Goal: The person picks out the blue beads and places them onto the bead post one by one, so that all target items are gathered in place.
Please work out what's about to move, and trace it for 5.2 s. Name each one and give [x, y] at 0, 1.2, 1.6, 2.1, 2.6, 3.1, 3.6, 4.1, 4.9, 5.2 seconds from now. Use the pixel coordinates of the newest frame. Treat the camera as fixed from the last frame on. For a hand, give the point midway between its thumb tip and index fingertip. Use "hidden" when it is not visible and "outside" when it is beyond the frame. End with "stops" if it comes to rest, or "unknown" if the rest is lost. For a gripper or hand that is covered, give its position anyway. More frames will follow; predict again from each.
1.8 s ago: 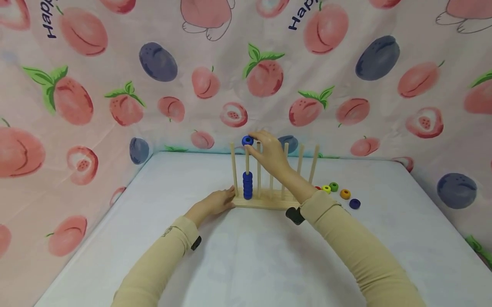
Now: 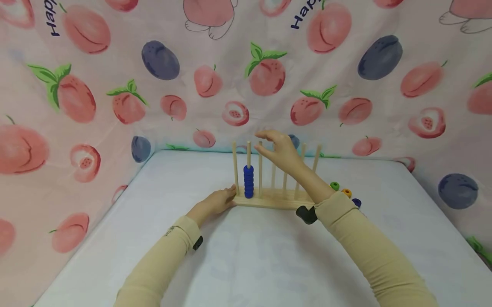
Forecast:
right hand: [256, 141] [306, 178] [318, 188] [326, 192] [330, 200] [325, 204] stops

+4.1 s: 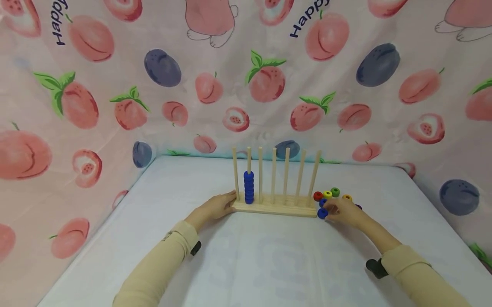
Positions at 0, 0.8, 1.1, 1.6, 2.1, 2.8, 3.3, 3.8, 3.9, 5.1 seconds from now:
blue bead: [323, 213] [323, 213] [325, 211] [317, 210] [310, 212] [292, 208] [275, 198] [263, 192] [262, 190] [244, 167]
right hand: [325, 215] [325, 215] [326, 213] [319, 211] [312, 214] [294, 209] [277, 199] [265, 193] [263, 192] [246, 169]

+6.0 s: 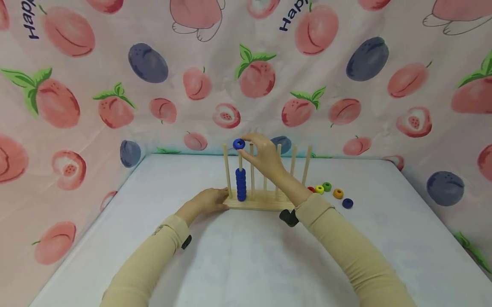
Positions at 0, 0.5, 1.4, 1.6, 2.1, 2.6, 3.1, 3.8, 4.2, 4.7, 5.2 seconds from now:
blue bead: [239, 144] [240, 142] [240, 144] [241, 166] stops
right hand: [241, 145] [242, 142] [241, 144] [241, 144] [240, 150] [245, 157] [273, 168] [300, 191] [312, 190] [316, 192] [317, 196]

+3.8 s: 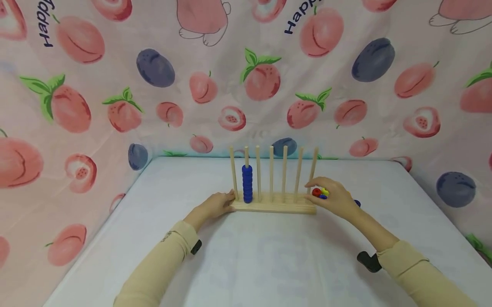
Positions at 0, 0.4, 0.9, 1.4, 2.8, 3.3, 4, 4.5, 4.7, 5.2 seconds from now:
blue bead: [323, 198] [323, 198] [323, 198] [323, 200] [324, 198] [322, 195] [320, 196] [311, 199] [308, 199] [294, 198]
right hand: [307, 193] [319, 192] [323, 194] [324, 198] [325, 200] [322, 196] [320, 197] [311, 199] [308, 200] [294, 198]

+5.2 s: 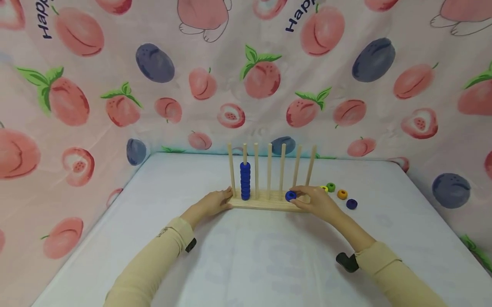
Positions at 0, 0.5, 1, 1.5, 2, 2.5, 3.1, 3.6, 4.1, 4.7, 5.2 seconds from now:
blue bead: [291, 196] [282, 189] [273, 185] [263, 175] [255, 167] [247, 157] [245, 145] [244, 140] [244, 141] [245, 144] [245, 160]
right hand: [291, 197] [283, 191] [274, 185] [264, 175] [256, 168] [248, 158] [246, 145] [244, 140] [244, 141] stops

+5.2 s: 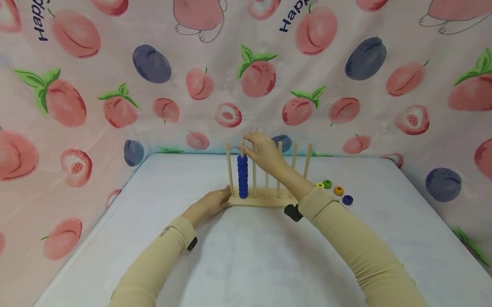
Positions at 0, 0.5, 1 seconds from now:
right hand: [244, 142] [247, 143] [262, 150]

